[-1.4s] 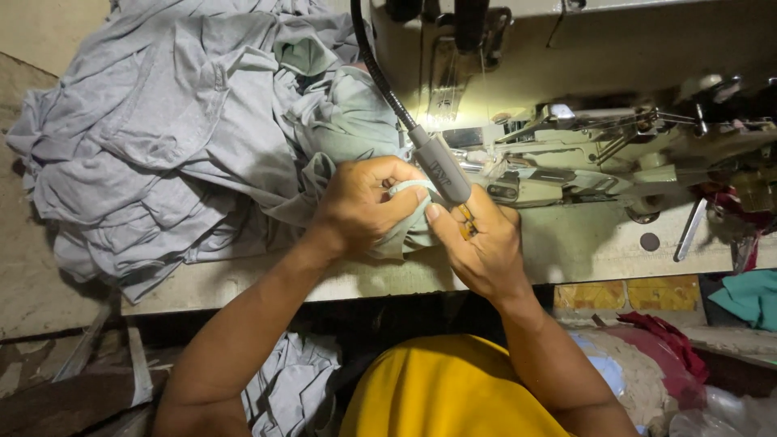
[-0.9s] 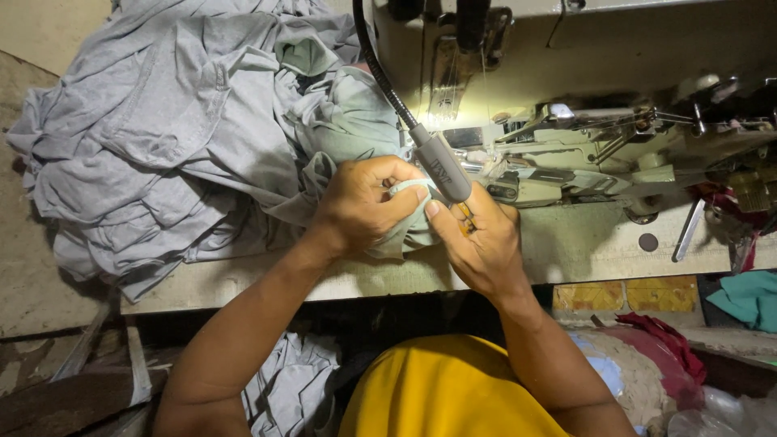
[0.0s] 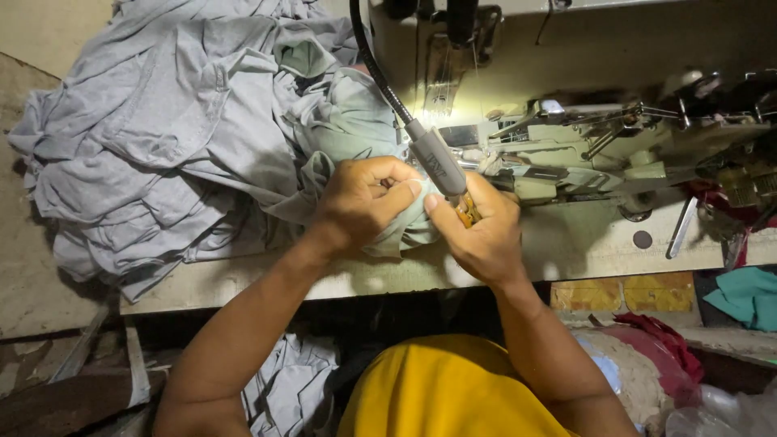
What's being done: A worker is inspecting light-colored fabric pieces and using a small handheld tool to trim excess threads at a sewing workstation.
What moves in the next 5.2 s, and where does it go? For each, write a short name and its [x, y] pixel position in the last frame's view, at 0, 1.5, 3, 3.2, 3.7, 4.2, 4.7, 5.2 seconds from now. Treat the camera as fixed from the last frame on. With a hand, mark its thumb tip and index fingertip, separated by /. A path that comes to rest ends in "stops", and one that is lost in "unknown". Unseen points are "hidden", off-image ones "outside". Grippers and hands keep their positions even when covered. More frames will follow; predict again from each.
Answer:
orange-handled thread snips: [466, 211] [462, 208] [476, 203] [472, 205] [482, 196] [604, 246] [461, 219] [510, 181]
right hand: [436, 197]/[440, 194] [443, 195]/[441, 202] [450, 199]/[452, 205] [448, 198]/[449, 203] [447, 198]/[443, 200] [539, 277]/[548, 285] [433, 199]/[440, 211] [475, 191]/[472, 190]

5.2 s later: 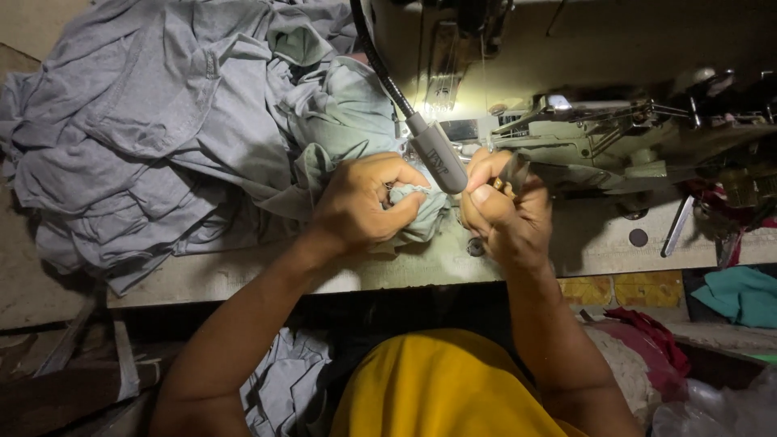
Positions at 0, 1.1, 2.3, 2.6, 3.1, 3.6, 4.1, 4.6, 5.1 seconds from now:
orange-handled thread snips: [512, 177] [517, 209] [548, 168] [588, 185] [470, 209] [530, 222] [527, 187] [572, 207] [479, 248]
light gray garment: [350, 134] [354, 125] [352, 128] [351, 125] [352, 135] [351, 145] [354, 159] [344, 169] [354, 160]
left hand: [421, 193]/[427, 180] [386, 174]/[395, 168] [399, 180]/[406, 174] [396, 176]/[408, 169] [414, 193]/[420, 190] [444, 220]/[441, 228] [385, 228]/[384, 239] [405, 251]/[382, 224] [394, 220]/[382, 212]
right hand: [476, 187]/[473, 185] [507, 190]/[493, 188] [512, 160]/[503, 158] [563, 190]/[551, 193] [437, 189]/[439, 189] [489, 204]/[481, 212] [500, 173]/[490, 174] [556, 214]/[547, 207] [462, 255]/[462, 239]

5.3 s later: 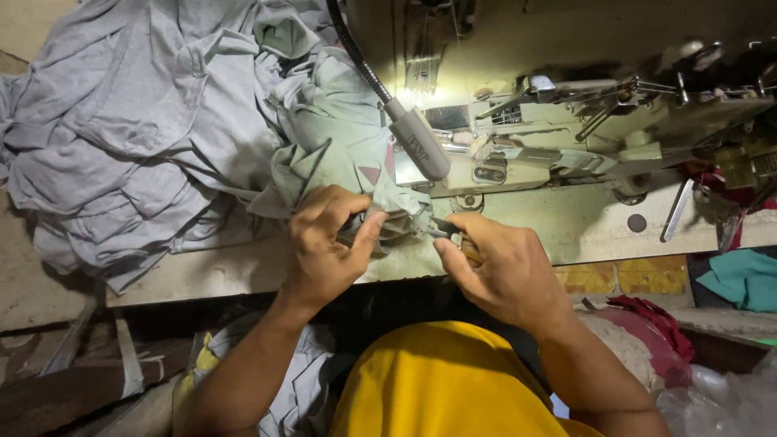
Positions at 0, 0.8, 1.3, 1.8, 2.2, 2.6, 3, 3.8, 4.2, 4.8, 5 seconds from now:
orange-handled thread snips: [461, 240] [483, 221] [517, 230] stops
light gray garment: [340, 152] [335, 141] [338, 140] [331, 164] [244, 192] [320, 202] [331, 213] [336, 224] [330, 245] [385, 222] [399, 227]
left hand: [385, 211]/[371, 204] [373, 243]/[392, 224] [374, 207]/[360, 206] [317, 216]/[308, 213] [107, 73]/[93, 64] [338, 141]/[336, 142] [353, 160]/[353, 155] [364, 175]/[359, 172] [355, 173]/[360, 171] [396, 159]/[387, 171] [408, 178]/[401, 159]
right hand: [440, 243]/[441, 231] [474, 229]/[491, 225] [378, 288]/[392, 253] [351, 230]/[348, 219] [314, 261]/[312, 261] [388, 238]/[379, 220] [373, 164]/[369, 156] [377, 173]/[366, 173] [372, 317]/[370, 326] [435, 232]/[427, 240] [438, 228]/[431, 235]

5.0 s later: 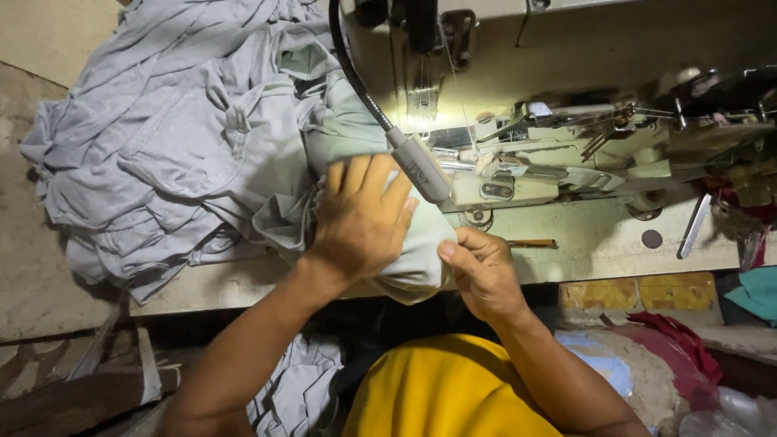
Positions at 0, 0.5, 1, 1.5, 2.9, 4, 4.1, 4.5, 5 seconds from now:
light gray garment: [407, 243] [401, 238] [382, 195] [373, 189] [342, 198] [348, 233] [342, 232] [329, 225] [331, 220]
left hand: [415, 197]/[408, 178] [392, 181]/[393, 182] [424, 228]/[414, 178] [424, 224]/[413, 171] [293, 135]/[295, 145] [273, 197]/[274, 206] [272, 188]/[274, 196] [268, 193]/[301, 184] [248, 187]/[253, 168]
right hand: [446, 244]/[439, 250] [448, 242]/[441, 249] [454, 230]/[445, 239] [452, 228]/[442, 236] [419, 231]/[409, 243] [414, 270]/[413, 291] [414, 259]/[412, 277] [425, 226]/[416, 238] [410, 215]/[396, 227]

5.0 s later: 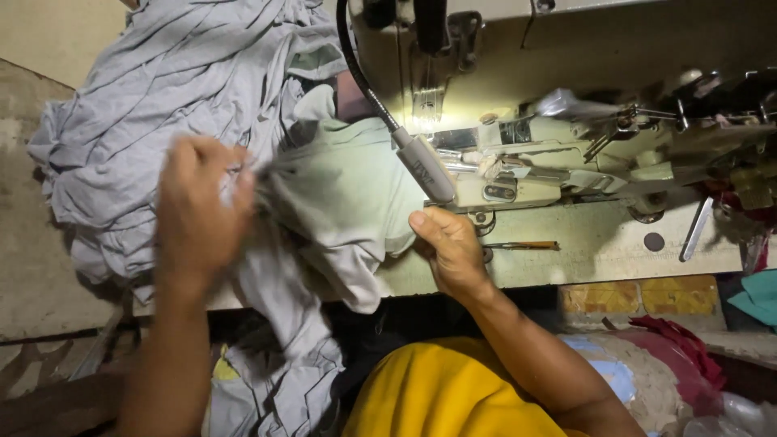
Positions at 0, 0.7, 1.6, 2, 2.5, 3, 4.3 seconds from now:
light gray garment: [334, 218] [310, 228] [359, 201] [313, 212] [321, 204] [318, 251] [326, 246]
left hand: [251, 186]/[256, 167] [171, 174]/[191, 182] [345, 251]/[314, 198] [232, 190]/[238, 143] [248, 159]/[234, 124] [268, 264]/[267, 251] [269, 271]/[253, 275]
right hand: [412, 214]/[398, 226] [408, 238]/[414, 251] [431, 217]/[433, 224] [424, 227]/[411, 226] [434, 237]/[428, 247] [434, 219]/[427, 223] [445, 227]/[448, 232]

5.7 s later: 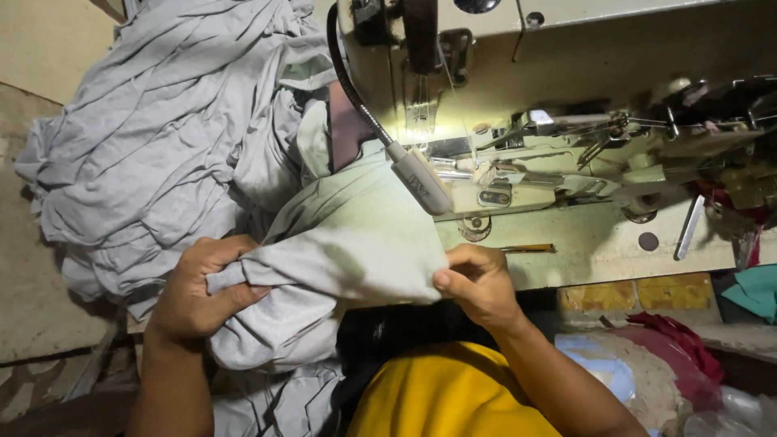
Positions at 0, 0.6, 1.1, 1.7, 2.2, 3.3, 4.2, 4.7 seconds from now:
light gray garment: [328, 255] [325, 246] [302, 265] [308, 274] [340, 236] [328, 223] [293, 123] [270, 59]
left hand: [273, 286]/[264, 283] [271, 260]/[289, 244] [214, 248]/[230, 222] [237, 265]/[259, 248] [389, 317]/[361, 276] [286, 234]/[277, 239] unknown
right hand: [430, 272]/[430, 265] [408, 243]/[407, 230] [409, 244]/[404, 226] [407, 244]/[402, 227] [413, 242]/[410, 231] [426, 226]/[424, 208] [425, 250]/[418, 240] [421, 249]/[414, 236]

